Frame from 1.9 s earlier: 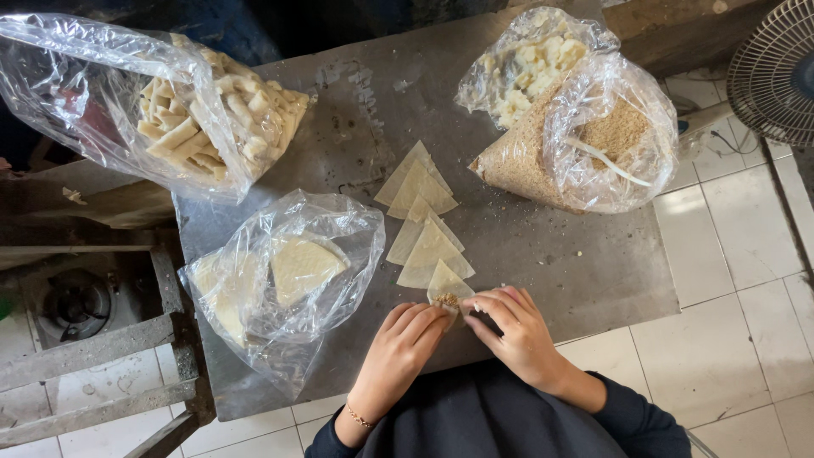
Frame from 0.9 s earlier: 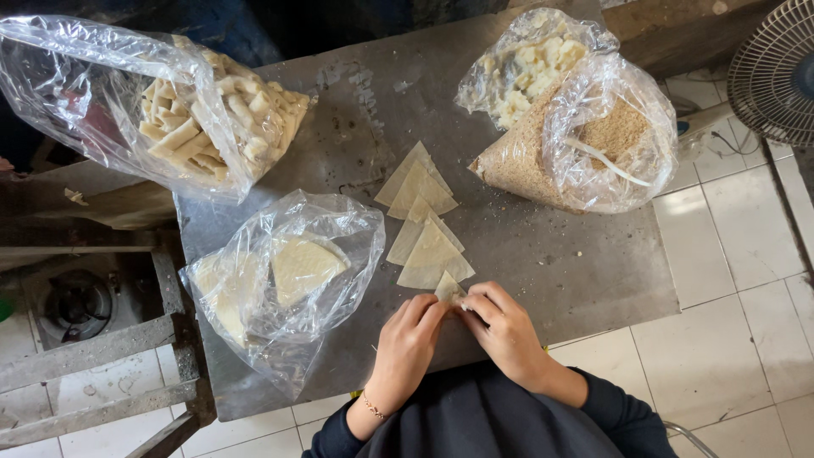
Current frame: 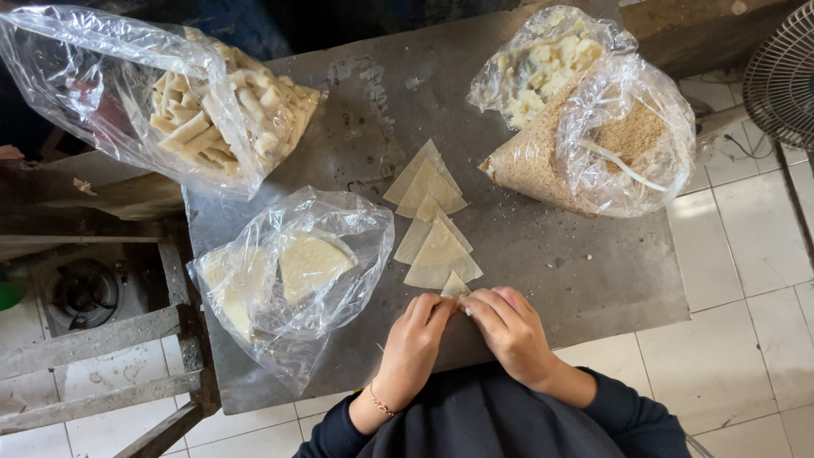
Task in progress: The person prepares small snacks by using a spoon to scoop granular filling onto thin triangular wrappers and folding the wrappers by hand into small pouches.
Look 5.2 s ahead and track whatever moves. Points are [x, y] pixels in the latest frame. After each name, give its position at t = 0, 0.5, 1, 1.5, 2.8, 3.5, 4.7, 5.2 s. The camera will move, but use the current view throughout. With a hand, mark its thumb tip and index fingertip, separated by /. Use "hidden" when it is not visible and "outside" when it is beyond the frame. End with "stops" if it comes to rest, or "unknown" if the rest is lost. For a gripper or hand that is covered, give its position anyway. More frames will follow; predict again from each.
white plastic spoon: [617, 162] [617, 162] [617, 162] [617, 162] [617, 162] [623, 169] [667, 161] [490, 283]
thin triangular wrapper: [441, 257] [441, 257] [441, 257] [441, 257] [441, 257] [441, 257] [453, 291] [454, 284]
left hand: [443, 325]/[455, 304] [441, 321]/[452, 294] [449, 325]/[456, 311] [457, 314]/[455, 295] [454, 320]/[454, 283] [189, 194]/[166, 193] [429, 340]/[446, 322] [423, 330]/[431, 315]
right hand: [474, 312]/[468, 295] [471, 313]/[465, 293] [486, 323]/[468, 301] [476, 318]/[467, 295] [493, 300]/[497, 277] [654, 197]/[649, 188] [727, 177]/[711, 174] [533, 278]/[519, 275]

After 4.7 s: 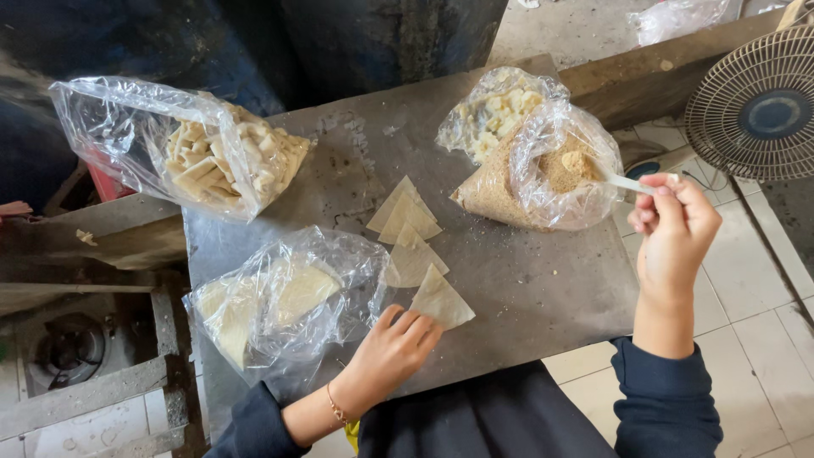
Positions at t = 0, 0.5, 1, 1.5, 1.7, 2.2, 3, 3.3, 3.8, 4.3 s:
white plastic spoon: [613, 178] [474, 296] [470, 299] [600, 198] [582, 167] [572, 184] stops
left hand: [417, 345]/[432, 327] [412, 338]/[419, 322] [420, 338]/[428, 316] [432, 337]/[440, 308] [432, 339]/[440, 308] [433, 335]/[440, 309] [428, 339]/[433, 326] [428, 320]/[426, 310] [433, 329]/[436, 313] [423, 328]/[433, 310]
right hand: [660, 187]/[646, 185] [511, 288]/[499, 286] [510, 301]/[497, 300] [655, 207]/[639, 206] [633, 168]/[620, 166] [498, 306]/[487, 296] [454, 351]/[444, 323] [451, 321]/[450, 313] [453, 310]/[451, 300] [452, 312]/[448, 301]

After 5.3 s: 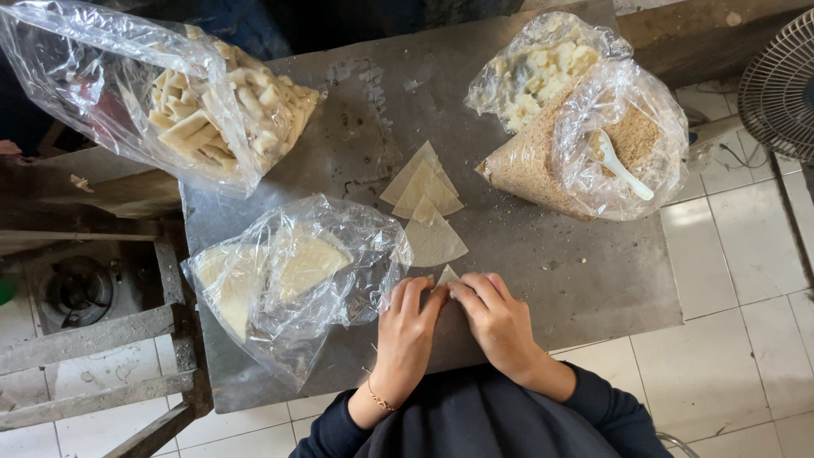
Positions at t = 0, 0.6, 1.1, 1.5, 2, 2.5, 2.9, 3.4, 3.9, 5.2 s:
white plastic spoon: [619, 169] [619, 169] [619, 169] [619, 169] [619, 169] [619, 169] [619, 169] [619, 169] [619, 169] [646, 196]
thin triangular wrapper: [448, 282] [447, 282] [448, 283] [448, 280] [442, 283] [454, 291] [462, 303] hidden hidden hidden
thin triangular wrapper: [432, 237] [432, 237] [432, 237] [432, 237] [432, 237] [432, 237] [432, 237] [432, 237] [432, 237] [466, 304]
left hand: [437, 309]/[441, 284] [432, 311]/[438, 280] [437, 311]/[442, 282] [436, 308]/[441, 274] [435, 305]/[443, 272] [450, 302]/[448, 290] [452, 317]/[449, 292] [180, 146]/[123, 130] [370, 249]/[370, 222] [447, 342]/[439, 326]
right hand: [463, 299]/[452, 282] [461, 300]/[452, 281] [464, 298]/[453, 278] [466, 297]/[455, 274] [471, 292]/[457, 255] [540, 294]/[536, 267] [526, 293]/[522, 273] [543, 290]/[541, 273] [651, 214]/[678, 182] [697, 231]/[678, 227]

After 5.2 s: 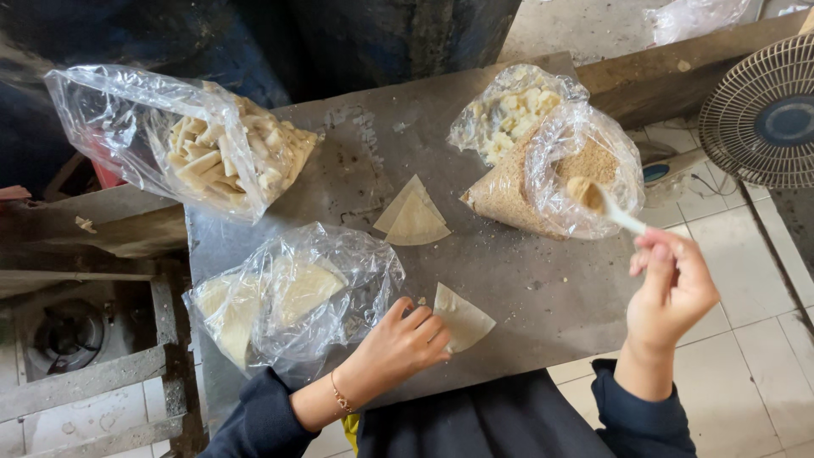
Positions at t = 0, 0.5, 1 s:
white plastic spoon: [613, 211] [493, 316] [523, 289]
left hand: [443, 356]/[434, 340] [426, 354]/[434, 338] [429, 352]/[442, 332]
right hand: [661, 241]/[645, 238] [534, 328]/[526, 321] [554, 324]/[550, 319]

